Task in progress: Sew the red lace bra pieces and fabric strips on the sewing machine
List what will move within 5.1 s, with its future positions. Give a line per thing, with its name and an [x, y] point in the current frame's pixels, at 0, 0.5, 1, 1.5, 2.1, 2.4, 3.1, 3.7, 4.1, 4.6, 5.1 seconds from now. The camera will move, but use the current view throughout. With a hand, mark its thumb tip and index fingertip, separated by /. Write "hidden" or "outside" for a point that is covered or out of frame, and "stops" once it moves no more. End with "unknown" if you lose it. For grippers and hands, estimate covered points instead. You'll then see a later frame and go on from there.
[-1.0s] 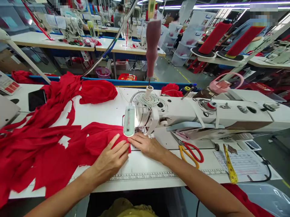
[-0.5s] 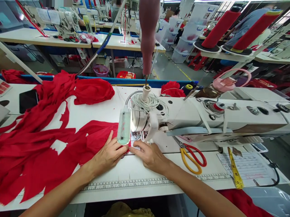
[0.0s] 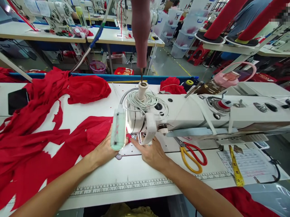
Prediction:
red lace bra piece: [93, 131] [95, 129] [94, 130] [93, 130] [94, 129] [94, 131] [93, 129] [95, 129] [93, 130] [80, 142] [74, 151]
scissors with red and yellow handles: [189, 151] [189, 151] [189, 151] [189, 151] [189, 151] [189, 151] [189, 151] [189, 151] [189, 151] [187, 151] [191, 172]
left hand: [123, 144]/[129, 143] [124, 141]/[130, 139] [120, 144]/[131, 138] [122, 145]/[130, 138] [124, 140]/[130, 139] [123, 143]/[130, 140] [123, 141]/[129, 138] [126, 136]/[128, 136] [125, 137]/[126, 137] [105, 145]/[108, 139] [106, 156]/[111, 160]
right hand: [145, 146]/[131, 138] [144, 144]/[133, 138] [145, 146]/[132, 138] [146, 148]/[132, 138] [146, 146]/[134, 140] [147, 145]/[143, 149] [147, 146]/[147, 154] [151, 138]/[145, 139] [145, 138]/[142, 140] [193, 161]/[188, 154] [188, 172]/[189, 165]

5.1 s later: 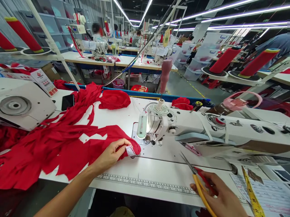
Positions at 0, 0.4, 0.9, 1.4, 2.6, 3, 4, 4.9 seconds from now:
red lace bra piece: [109, 137] [109, 141] [112, 140] [112, 152] [144, 155] [144, 153] [143, 158] [143, 157]
scissors with red and yellow handles: [198, 180] [149, 169] [165, 174] [194, 162] stops
left hand: [129, 146]/[131, 150] [131, 150]/[132, 154] [128, 148]/[131, 152] [132, 149]/[133, 149] [141, 163]/[145, 155] [140, 158]/[145, 154] [139, 162]/[145, 157] [140, 163]/[142, 152]
right hand: [195, 179]/[197, 174] [145, 175]/[151, 169] [162, 176]/[168, 177] [149, 182]/[147, 178] [148, 162]/[146, 154] [146, 153]/[146, 150] [152, 155]/[148, 147] [144, 163]/[143, 149]

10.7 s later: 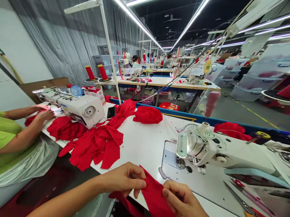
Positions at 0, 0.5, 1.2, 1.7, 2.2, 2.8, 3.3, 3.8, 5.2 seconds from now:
red fabric strip: [152, 190] [118, 101] hidden hidden hidden hidden hidden hidden hidden
red fabric strip: hidden hidden [115, 133] [156, 160] [167, 169] [170, 168] [170, 168] [177, 166] [181, 164]
left hand: [150, 186]/[142, 188] [121, 94]/[123, 96] [121, 126]/[120, 132] [143, 133]/[147, 129] [156, 169]/[159, 163] [174, 187]/[175, 173] [174, 182]/[174, 170] [177, 178]/[179, 169] [178, 173]/[181, 165]
right hand: [160, 186]/[163, 200] [139, 153]/[138, 144] [161, 175]/[156, 175] [182, 207]/[171, 204] [195, 198]/[194, 204] [200, 207]/[202, 215] [197, 211]/outside [197, 208]/[194, 206] [194, 184]/[181, 176]

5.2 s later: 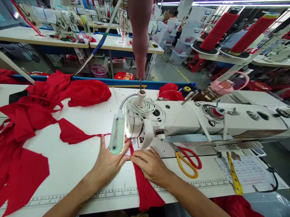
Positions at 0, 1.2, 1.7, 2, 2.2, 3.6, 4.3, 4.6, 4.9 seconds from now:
red fabric strip: [130, 143] [129, 143] [129, 143] [130, 144] [126, 140] [129, 161] [125, 163] stops
right hand: [142, 158]/[130, 158] [142, 162]/[130, 158] [144, 161]/[129, 155] [142, 160]/[129, 152] [128, 180]/[127, 158] [135, 160]/[133, 161] [132, 161]/[130, 165] [131, 163]/[130, 167] [130, 166]/[128, 161]

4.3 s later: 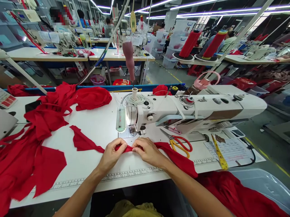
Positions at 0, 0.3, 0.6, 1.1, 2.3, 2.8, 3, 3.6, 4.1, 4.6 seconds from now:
red fabric strip: [129, 148] [129, 149] [130, 149] [128, 149] [128, 154] [125, 152] [131, 158] [123, 154] [119, 156] [122, 157]
left hand: [127, 142]/[125, 150] [127, 142]/[124, 150] [127, 145]/[126, 148] [123, 149]/[123, 153] [121, 152]/[123, 158] [118, 149]/[120, 154] [126, 153]/[127, 157] [119, 146]/[121, 152] [114, 142]/[120, 150] [122, 150]/[119, 159]
right hand: [134, 147]/[133, 150] [133, 149]/[133, 151] [133, 150]/[130, 147] [134, 147]/[133, 150] [135, 153]/[136, 158] [140, 154]/[144, 159] [135, 151]/[137, 157] [126, 167]/[130, 160] [128, 154]/[130, 162] [128, 156]/[129, 161]

